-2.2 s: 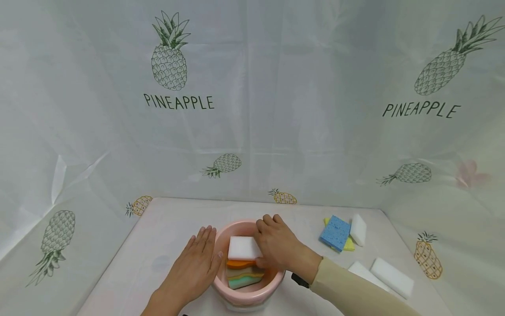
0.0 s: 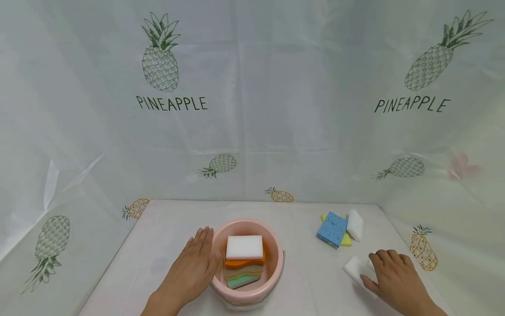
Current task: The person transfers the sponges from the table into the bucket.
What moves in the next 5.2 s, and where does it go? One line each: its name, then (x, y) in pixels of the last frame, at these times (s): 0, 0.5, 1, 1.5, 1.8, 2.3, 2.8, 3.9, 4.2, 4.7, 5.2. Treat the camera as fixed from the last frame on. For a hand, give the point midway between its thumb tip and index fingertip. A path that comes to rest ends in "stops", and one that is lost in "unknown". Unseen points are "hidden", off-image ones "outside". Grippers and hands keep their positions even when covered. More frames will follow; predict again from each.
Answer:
white sponge: (358, 272) (363, 275) (360, 274) (332, 249) (314, 236) (294, 219) (262, 229) (243, 259) (246, 280) stops
right hand: (368, 273) (378, 292) (375, 287) (345, 258) (329, 244) (308, 225) (273, 235) (255, 263) (258, 261) (265, 253) (295, 237)

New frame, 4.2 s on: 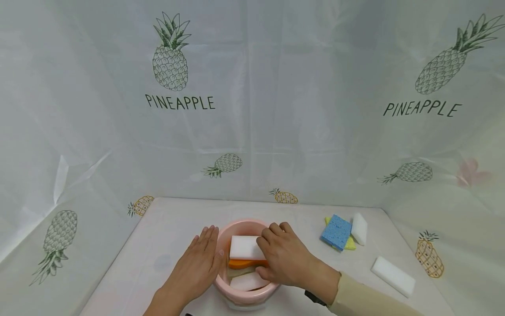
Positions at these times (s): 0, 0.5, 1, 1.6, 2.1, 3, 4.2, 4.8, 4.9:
white sponge: (393, 276) (393, 276) (393, 276) (393, 276) (393, 274) (393, 273) (319, 222) (266, 231) (260, 236)
right hand: (262, 262) (269, 253) (300, 238) (347, 247) (382, 272) (406, 284) (329, 226) (274, 237) (268, 241)

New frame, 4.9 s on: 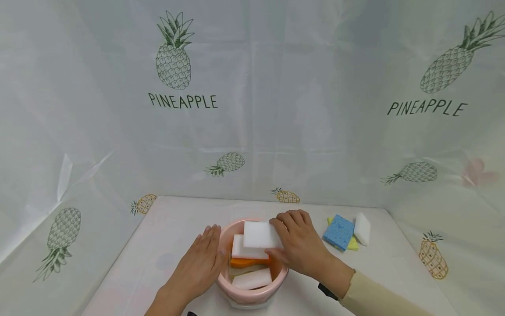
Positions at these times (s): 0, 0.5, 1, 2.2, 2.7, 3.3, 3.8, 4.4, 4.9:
white sponge: (263, 235) (248, 252) (247, 253) (250, 271) (254, 276) stops
right hand: (271, 241) (256, 258) (254, 259) (260, 270) (261, 263) (271, 244) (301, 221) (348, 219) (366, 227)

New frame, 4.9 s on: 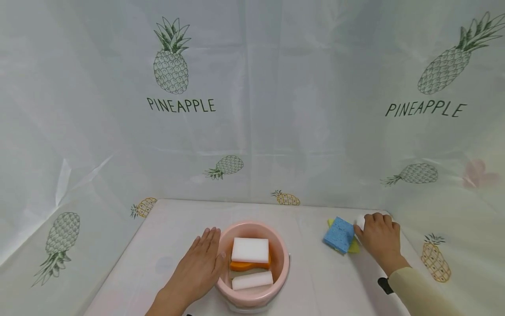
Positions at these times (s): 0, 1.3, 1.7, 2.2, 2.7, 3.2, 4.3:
white sponge: (362, 223) (363, 229) (367, 233) (367, 231) (353, 232) (354, 231) (340, 222)
right hand: (366, 230) (376, 248) (385, 245) (385, 247) (367, 245) (368, 242) (353, 230)

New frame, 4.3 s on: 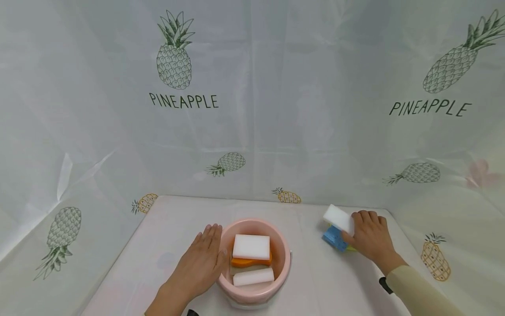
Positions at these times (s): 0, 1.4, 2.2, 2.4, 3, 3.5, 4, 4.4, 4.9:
white sponge: (341, 220) (259, 229) (251, 242) stops
right hand: (354, 229) (269, 234) (261, 246) (261, 246) (259, 248) (264, 239) (321, 216) (350, 219) (359, 223)

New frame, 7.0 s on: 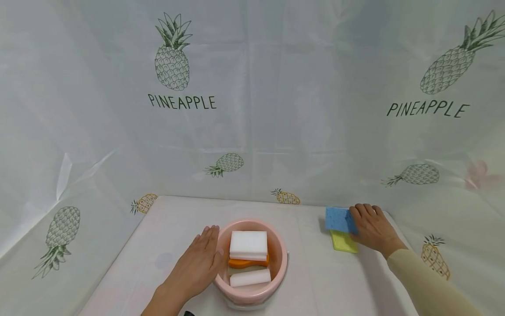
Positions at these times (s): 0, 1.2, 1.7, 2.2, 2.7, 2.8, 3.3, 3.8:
blue sponge: (342, 221) (287, 213) (249, 252) (243, 264) stops
right hand: (357, 228) (302, 219) (261, 256) (255, 268) (252, 269) (253, 270) (252, 269) (257, 257)

